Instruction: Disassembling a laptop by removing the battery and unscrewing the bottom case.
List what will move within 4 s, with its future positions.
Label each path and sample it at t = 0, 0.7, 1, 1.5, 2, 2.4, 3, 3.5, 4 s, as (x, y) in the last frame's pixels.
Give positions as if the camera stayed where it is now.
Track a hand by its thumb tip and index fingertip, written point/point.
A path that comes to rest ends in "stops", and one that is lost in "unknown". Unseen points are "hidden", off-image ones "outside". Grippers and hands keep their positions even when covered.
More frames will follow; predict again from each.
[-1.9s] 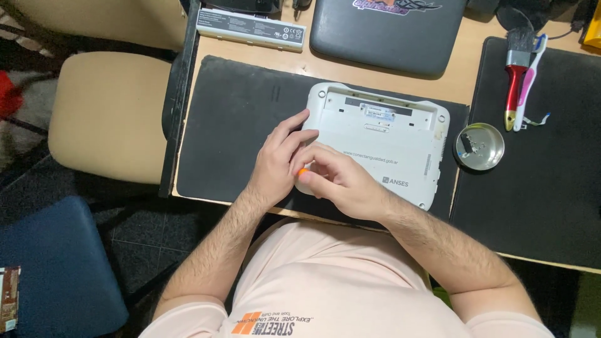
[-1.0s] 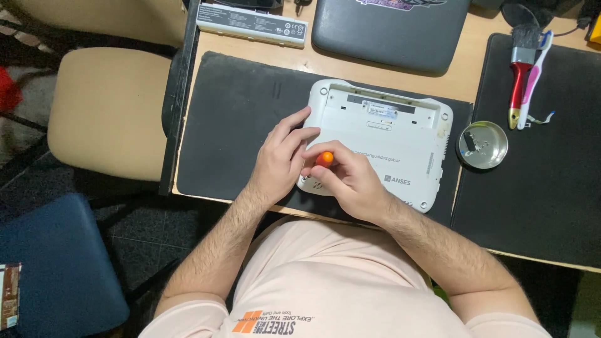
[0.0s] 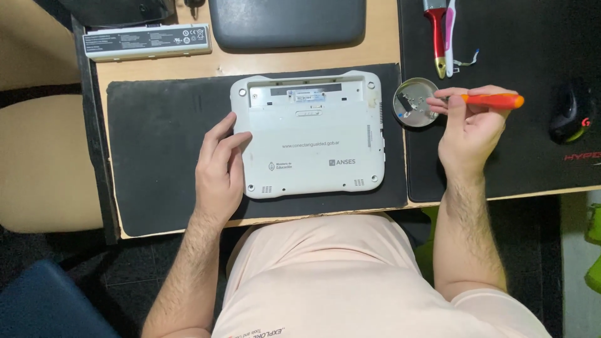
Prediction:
white laptop: (308, 134) (311, 132) (310, 132) (311, 131) (315, 141) stops
orange-handled screwdriver: (481, 100) (422, 140) (433, 144) (448, 154) (440, 148) (435, 138) (375, 94) (370, 96) (360, 95)
left hand: (235, 148)/(246, 134) (252, 147)/(238, 122) (255, 155)/(238, 124) (253, 163)/(227, 123) (258, 163)/(240, 129) (254, 153)/(237, 130) (264, 155)/(238, 119) (267, 157)/(240, 119) (269, 158)/(240, 119)
right hand: (458, 92)/(474, 94) (414, 147)/(405, 139) (425, 152)/(416, 165) (432, 163)/(421, 171) (426, 154)/(414, 164) (413, 143)/(408, 152) (355, 105)/(367, 90) (353, 105)/(363, 93) (338, 109)/(347, 94)

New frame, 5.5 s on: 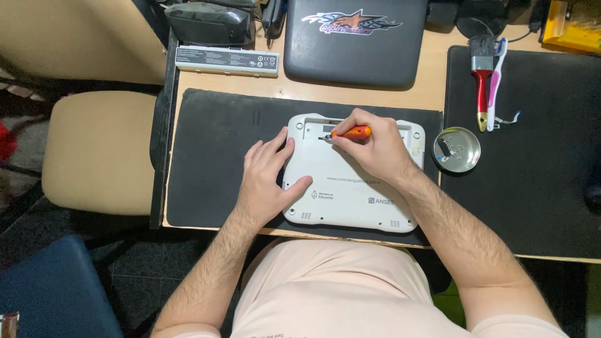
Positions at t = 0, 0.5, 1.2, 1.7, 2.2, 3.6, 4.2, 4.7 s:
white laptop: (353, 173) (353, 174) (354, 175) (356, 174) (376, 184) (321, 177) (349, 186) (351, 188)
orange-handled screwdriver: (350, 134) (393, 159) (509, 187) (516, 191) stops
left hand: (312, 177)/(294, 140) (312, 175)/(293, 139) (306, 176)/(292, 138) (325, 190)/(309, 149) (332, 188)/(312, 144) (249, 170)/(261, 158) (281, 179)/(283, 168) (296, 242)/(308, 173)
right hand: (336, 142)/(336, 133) (373, 158)/(382, 155) (506, 184)/(511, 189) (429, 215)/(433, 188) (506, 222)/(430, 164) (391, 201)/(399, 166) (417, 204)/(423, 183) (422, 202)/(425, 186)

